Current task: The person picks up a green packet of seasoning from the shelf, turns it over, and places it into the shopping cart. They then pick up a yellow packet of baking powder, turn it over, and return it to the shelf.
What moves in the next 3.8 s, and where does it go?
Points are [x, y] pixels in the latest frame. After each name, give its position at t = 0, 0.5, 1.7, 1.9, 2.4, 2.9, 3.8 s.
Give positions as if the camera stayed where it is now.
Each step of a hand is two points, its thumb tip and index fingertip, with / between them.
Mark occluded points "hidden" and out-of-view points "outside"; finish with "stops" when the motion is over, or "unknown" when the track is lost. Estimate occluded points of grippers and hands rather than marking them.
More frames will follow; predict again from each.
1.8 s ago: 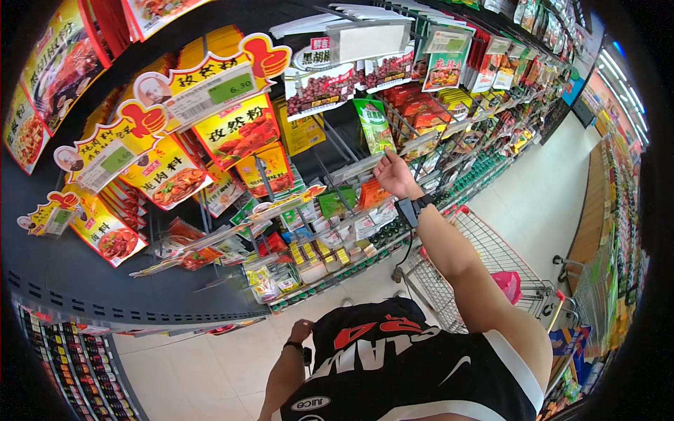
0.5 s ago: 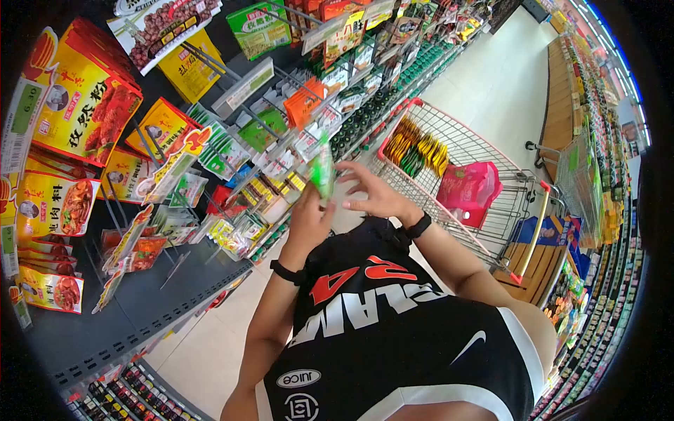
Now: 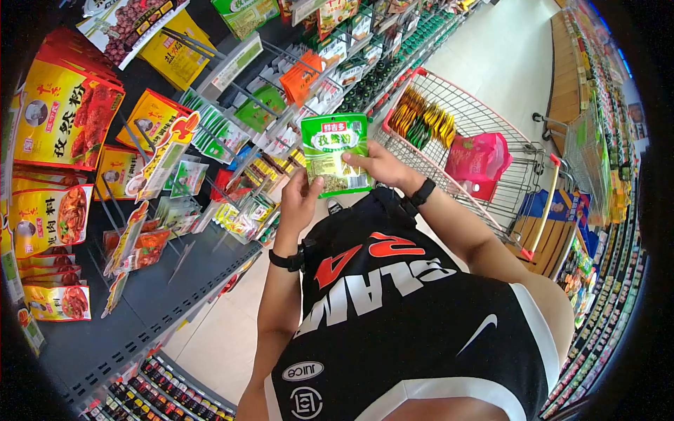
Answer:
green seasoning packet: [336, 155] [334, 158] [361, 163] [376, 159] [426, 147] [461, 155] [427, 144]
left hand: [322, 178]/[321, 174] [327, 181]/[328, 180] [346, 166]/[341, 159] [359, 154]/[360, 153] [415, 144]/[412, 142] [439, 142]/[437, 140] [427, 141]/[423, 140]
right hand: [344, 157]/[336, 155] [349, 141]/[350, 126] [369, 160]/[364, 159] [387, 153]/[384, 152] [441, 142]/[432, 136] [466, 151]/[466, 150] [430, 142]/[430, 149]

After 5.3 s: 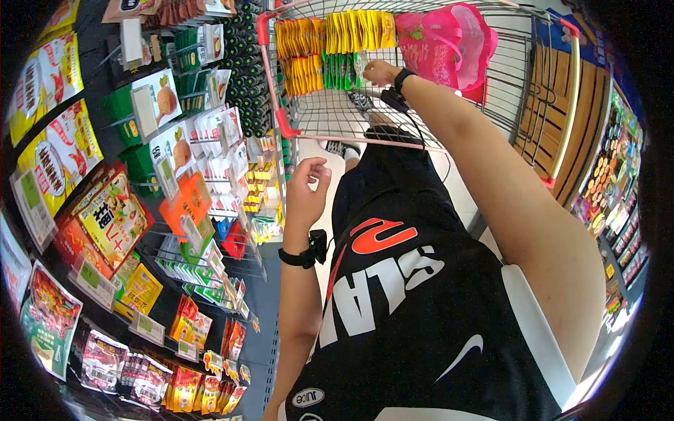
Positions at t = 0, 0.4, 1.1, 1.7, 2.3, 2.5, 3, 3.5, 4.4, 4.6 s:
green seasoning packet: [114, 273] [114, 273] [114, 273] [114, 273] [161, 331] [187, 332] [287, 290] [314, 248] [286, 272] [283, 264]
wire shopping cart with red trim: [411, 74] [411, 74] [410, 99] [418, 95] [412, 93] [414, 95] [428, 94] stops
left hand: [329, 172]/[324, 164] [292, 206]/[288, 197] [144, 264]/[143, 248] [139, 280]/[136, 259] [177, 328]/[167, 318] [207, 327]/[194, 317] [290, 291]/[281, 285] [296, 290]/[283, 282] [271, 272]/[280, 267] [285, 276]/[285, 271]
right hand: [362, 76]/[365, 77] [376, 106]/[378, 104] [352, 156]/[354, 133] [350, 157]/[353, 134] [350, 165]/[356, 141] [350, 168]/[355, 145] [305, 273]/[289, 260] [317, 243]/[319, 230] [301, 258]/[293, 228] [302, 241]/[287, 220]

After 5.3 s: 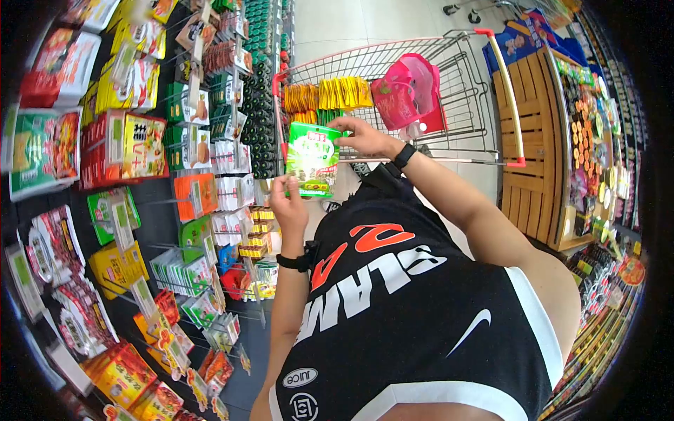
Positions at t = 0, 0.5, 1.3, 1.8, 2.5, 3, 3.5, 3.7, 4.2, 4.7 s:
green seasoning packet: [313, 160] [374, 103] [359, 99] [347, 104] [339, 99] [339, 94] [339, 94] hidden hidden hidden
wire shopping cart with red trim: [392, 105] [392, 105] [384, 118] [380, 119] [380, 121] [383, 115] [384, 103] [381, 93] [378, 74] [374, 67]
left hand: [293, 177]/[294, 180] [354, 154]/[351, 144] [304, 157]/[277, 160] [307, 156]/[281, 156] [307, 154]/[283, 158] [307, 152]/[283, 156] [297, 138]/[286, 139] [298, 138]/[287, 139] [326, 143]/[322, 139] [205, 177]/[202, 175]
right hand: [336, 144]/[325, 130] [363, 116]/[354, 127] [358, 117]/[357, 114] [350, 125]/[352, 116] [344, 128]/[348, 115] [354, 133]/[356, 134] [347, 133]/[346, 135] [344, 144]/[343, 140] [339, 123]/[345, 121] [330, 112]/[336, 111]

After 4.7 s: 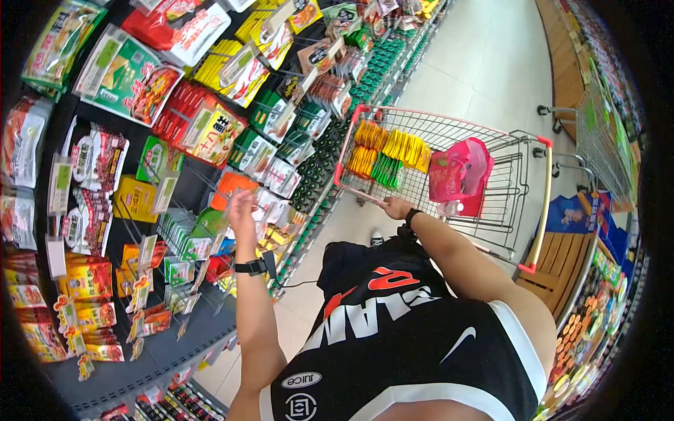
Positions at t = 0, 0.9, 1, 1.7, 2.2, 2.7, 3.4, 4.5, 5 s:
yellow powder packet: hidden hidden hidden hidden hidden hidden [434, 149] [436, 154] [360, 202]
wire shopping cart with red trim: [440, 181] [435, 170] [434, 168] [438, 172] [429, 170] [440, 166] [445, 168] [435, 165] [435, 165]
left hand: [250, 196]/[249, 192] [217, 160]/[213, 164] [213, 159]/[208, 159] [199, 152]/[182, 154] [202, 134]/[157, 139] [249, 152]/[208, 157] [253, 146]/[221, 147] [356, 229]/[344, 219] [345, 272]/[326, 259]
right hand: [379, 202]/[385, 203] [388, 192]/[397, 194] [390, 192]/[398, 195] [396, 205]/[402, 198] [386, 203]/[394, 197] [383, 196]/[388, 198] [406, 195]/[406, 201] [437, 158]/[440, 159] [378, 204]/[378, 201]

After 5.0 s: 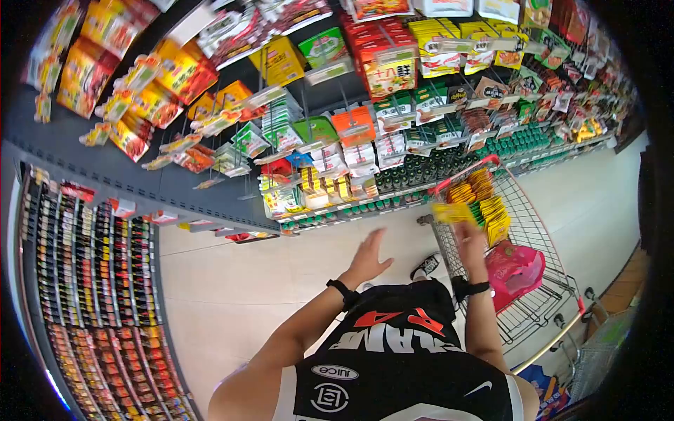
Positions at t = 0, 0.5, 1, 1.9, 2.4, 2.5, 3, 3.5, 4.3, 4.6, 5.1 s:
yellow powder packet: [454, 215] [310, 289] [279, 231] [304, 128] [285, 115] [287, 117] [283, 99] [278, 85] [278, 62] stops
left hand: [391, 255]/[387, 233] [316, 288]/[317, 283] [274, 236]/[275, 230] [265, 129]/[254, 116] [270, 130]/[248, 115] [271, 130]/[249, 116] [287, 116]/[273, 93] [290, 94]/[275, 67] [293, 70]/[272, 52] [303, 84]/[285, 61] [417, 242]/[429, 236]
right hand: [459, 229]/[460, 227] [320, 274]/[319, 259] [295, 250]/[293, 245] [312, 134]/[311, 131] [298, 123]/[297, 121] [299, 125]/[297, 122] [296, 115]/[297, 107] [311, 147]/[313, 138] [324, 219]/[331, 209] [342, 217]/[349, 205] [474, 208]/[480, 205]

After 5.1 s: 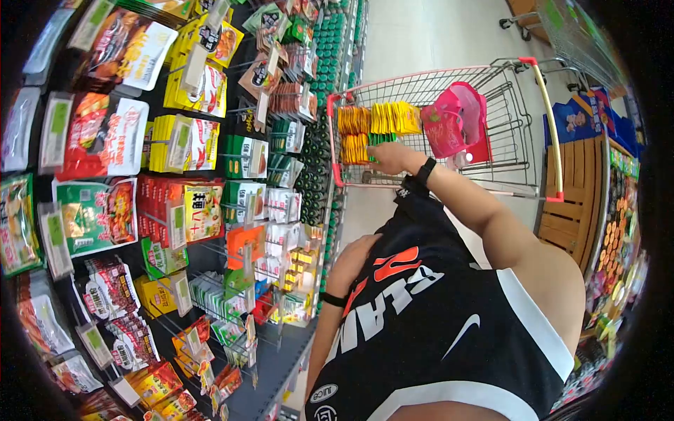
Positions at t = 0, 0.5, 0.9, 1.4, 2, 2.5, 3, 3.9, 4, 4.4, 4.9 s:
yellow powder packet: [414, 118] [414, 118] [414, 118] [414, 118] [411, 116] [414, 116] [423, 123] [420, 113] [419, 114] [402, 129] [337, 287]
left hand: [378, 255]/[378, 236] [402, 208]/[395, 193] [406, 183]/[399, 172] [416, 189]/[409, 178] [419, 195]/[411, 185] [415, 224]/[406, 210] [412, 260]/[405, 249] [398, 231]/[390, 221] [395, 228]/[387, 218] [382, 246]/[371, 228] [334, 309]/[324, 288]
right hand: [372, 167]/[372, 154] [396, 131]/[403, 122] [401, 133]/[406, 122] [401, 129]/[402, 116] [403, 124]/[405, 129] [419, 113]/[415, 114] [432, 114]/[439, 111] [424, 107]/[424, 106] [427, 107]/[428, 106] [404, 146]/[403, 143] [330, 278]/[331, 277]

